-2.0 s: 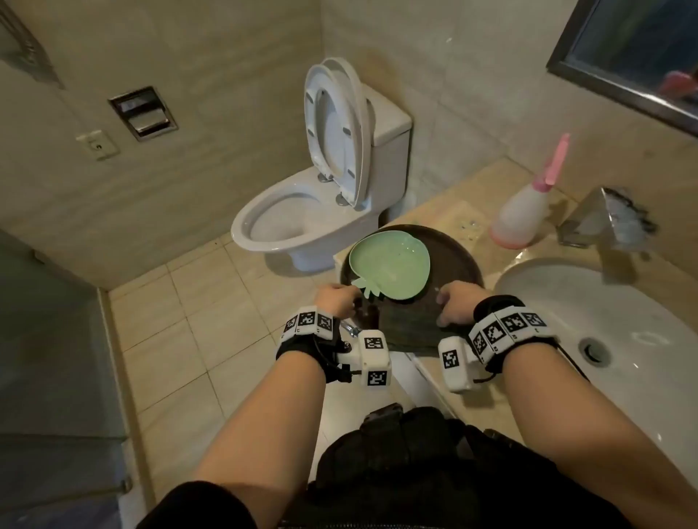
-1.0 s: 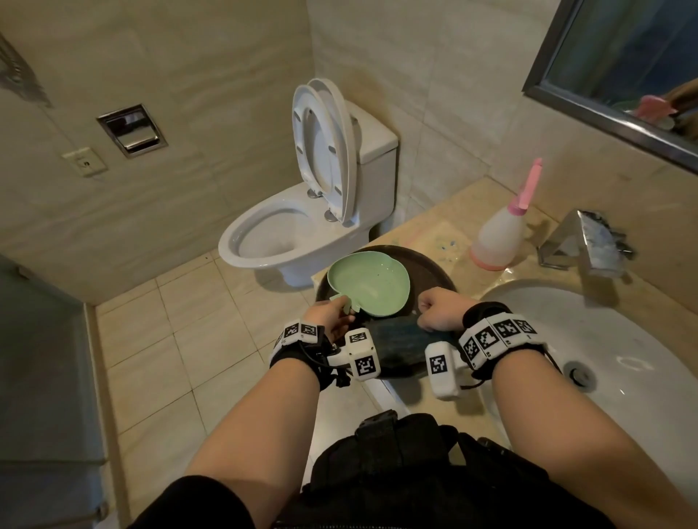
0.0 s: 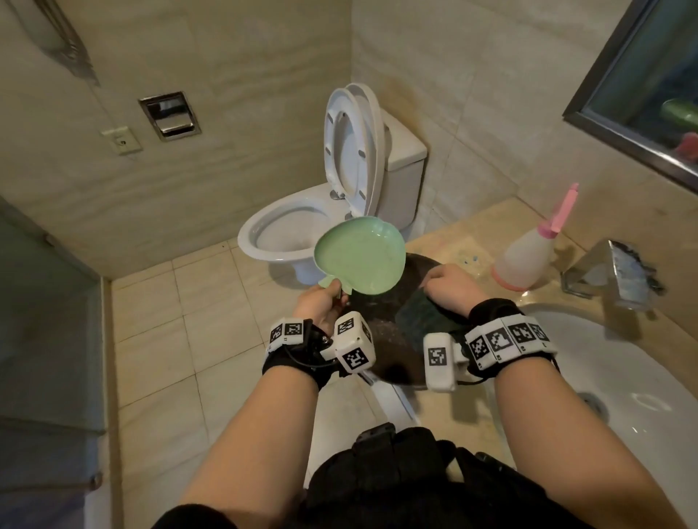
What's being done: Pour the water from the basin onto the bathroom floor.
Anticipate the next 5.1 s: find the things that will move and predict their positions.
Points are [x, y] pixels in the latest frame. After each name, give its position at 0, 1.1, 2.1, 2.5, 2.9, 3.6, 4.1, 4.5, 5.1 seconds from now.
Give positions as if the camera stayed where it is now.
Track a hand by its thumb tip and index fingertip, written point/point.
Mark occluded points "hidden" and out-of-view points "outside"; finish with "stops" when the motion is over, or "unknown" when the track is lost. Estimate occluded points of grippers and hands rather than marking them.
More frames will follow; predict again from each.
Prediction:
green apple-shaped basin: [360, 255] outside outside hidden hidden hidden hidden hidden hidden
dark green cloth: [423, 317] [94, 334] outside outside outside outside outside hidden hidden
left hand: [338, 284]/[341, 285] outside outside outside unknown
right hand: [429, 287]/[422, 297] outside/[14, 323] outside outside unknown

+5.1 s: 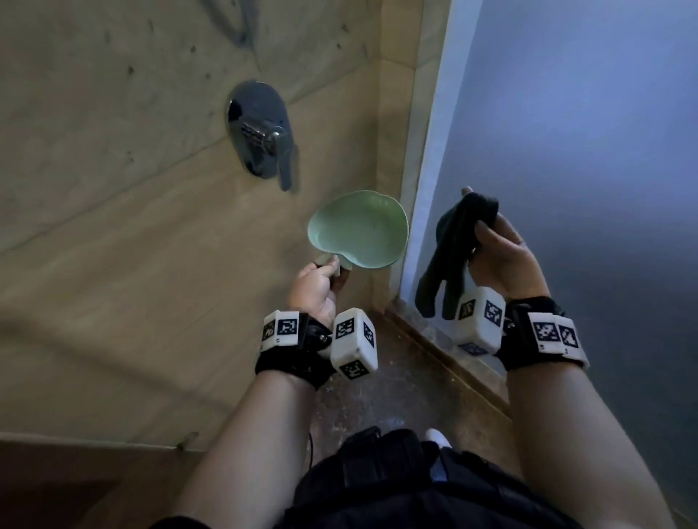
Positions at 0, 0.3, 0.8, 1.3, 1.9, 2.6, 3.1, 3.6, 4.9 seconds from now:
green apple-shaped basin: [359, 229] [346, 219] [327, 254] [304, 301] [286, 319] [262, 347] [262, 378] [286, 398] hidden
dark green cloth: [452, 251] [434, 226] [411, 261] [368, 324] [334, 353] [326, 359] [317, 370] [323, 384] [338, 407]
left hand: [337, 261]/[329, 264] [334, 257]/[332, 256] [320, 294]/[319, 292] [297, 335]/[299, 334] [276, 362]/[279, 360] [261, 386]/[261, 388] [266, 413]/[264, 417] [286, 419]/[287, 427] unknown
right hand: [473, 227]/[461, 198] [440, 184]/[423, 145] [386, 247]/[346, 228] [335, 303]/[300, 305] [296, 347]/[274, 352] [282, 337]/[251, 324] [284, 347]/[262, 331] [300, 367]/[286, 351] [320, 399]/[308, 390]

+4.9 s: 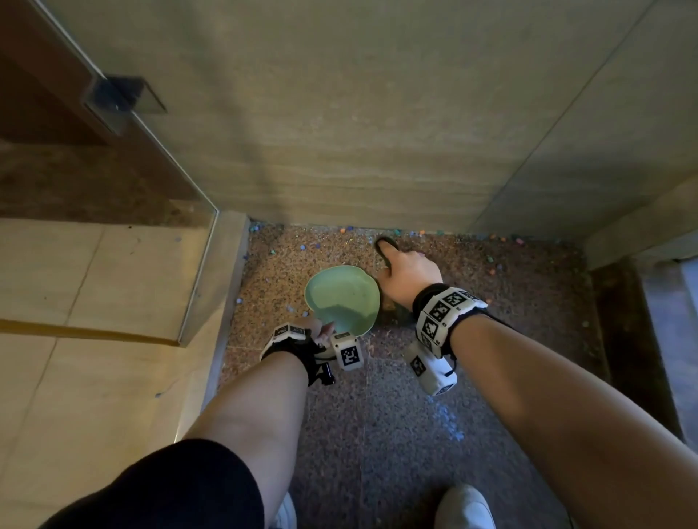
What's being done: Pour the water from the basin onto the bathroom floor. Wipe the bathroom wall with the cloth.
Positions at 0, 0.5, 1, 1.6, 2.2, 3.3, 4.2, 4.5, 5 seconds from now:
dark green cloth: [395, 309] [421, 296] [483, 207] hidden hidden hidden hidden hidden hidden
right hand: [382, 266]/[376, 235] [402, 249]/[399, 216] [455, 100]/[436, 45] unknown

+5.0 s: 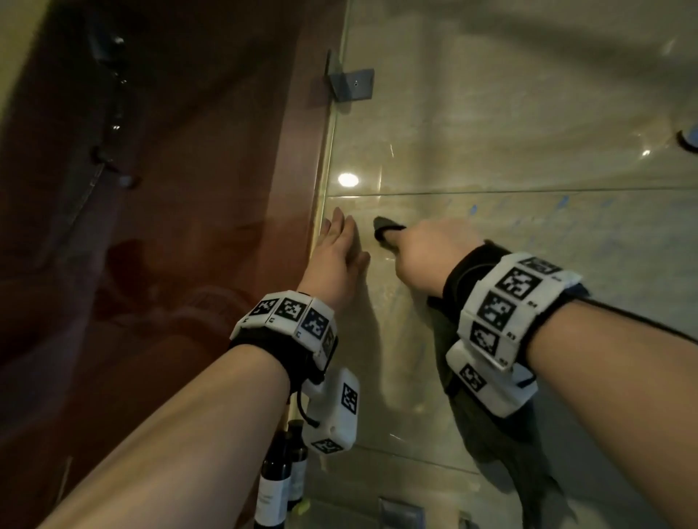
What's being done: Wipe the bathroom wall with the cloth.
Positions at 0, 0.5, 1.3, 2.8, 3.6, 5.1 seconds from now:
dark green cloth: [474, 409] [469, 408] [469, 440] [455, 473] [469, 512] outside
left hand: [363, 252]/[347, 211] [356, 250]/[348, 212] [351, 259]/[350, 217] [344, 279]/[353, 237] [356, 286]/[356, 241] [384, 358]/[356, 264]
right hand: [399, 244]/[377, 231] [410, 245]/[397, 239] [420, 264]/[403, 256] [390, 310]/[374, 302] [389, 353]/[377, 347] [423, 408]/[403, 405]

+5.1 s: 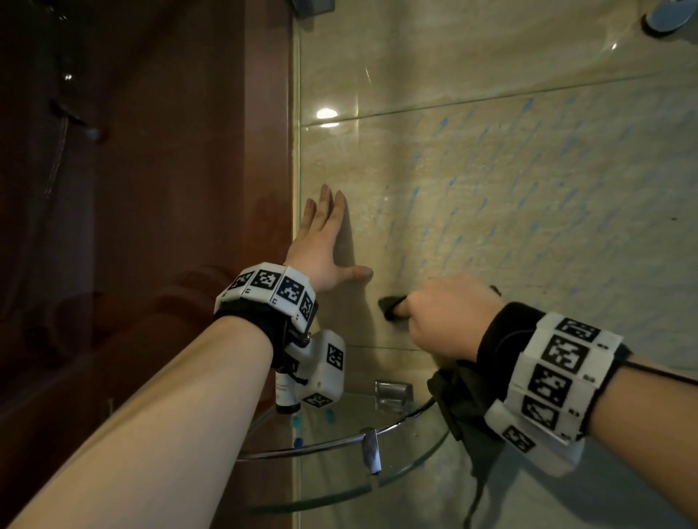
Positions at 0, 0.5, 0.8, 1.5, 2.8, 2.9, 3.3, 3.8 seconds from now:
dark green cloth: [464, 404] [466, 406] [476, 436] [471, 441] [491, 393] [496, 408] [462, 396] [448, 382]
left hand: [370, 272]/[337, 191] [374, 308]/[339, 204] [373, 307]/[339, 205] [378, 314]/[339, 210] [378, 315]/[338, 211] [377, 315]/[338, 211] [377, 314]/[337, 213] [346, 241]/[353, 220]
right hand: [405, 305]/[389, 307] [409, 300]/[393, 300] [418, 342]/[412, 346] [425, 340]/[411, 338] [438, 263]/[427, 255] [426, 285]/[411, 279] [424, 268]/[409, 255] [415, 227]/[398, 217]

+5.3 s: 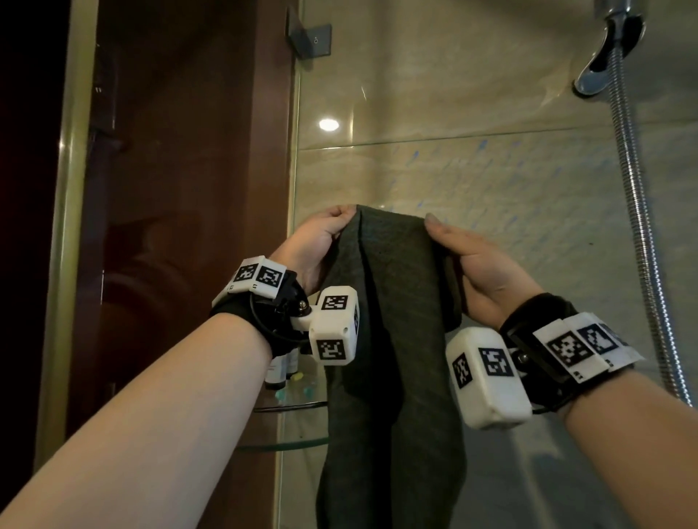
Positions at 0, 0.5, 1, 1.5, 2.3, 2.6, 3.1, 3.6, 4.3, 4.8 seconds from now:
dark green cloth: [395, 365] [410, 316] [439, 357] [448, 358] [415, 369] [433, 374] [423, 354] [439, 343] [435, 367] [446, 330]
left hand: [351, 211]/[364, 216] [373, 249]/[372, 248] [320, 231]/[321, 192] [321, 225]/[317, 190] [318, 226]/[319, 190] [324, 226]/[319, 191] [343, 230]/[317, 191] [359, 209]/[330, 178] [352, 191]/[334, 163] [343, 182]/[333, 151]
right hand: [425, 219]/[397, 232] [412, 226]/[422, 190] [386, 259]/[343, 217] [389, 236]/[348, 221] [365, 251]/[345, 241] [394, 251]/[351, 230] [403, 238]/[364, 206] [422, 226]/[381, 192] [394, 255]/[352, 233] [419, 206]/[374, 179]

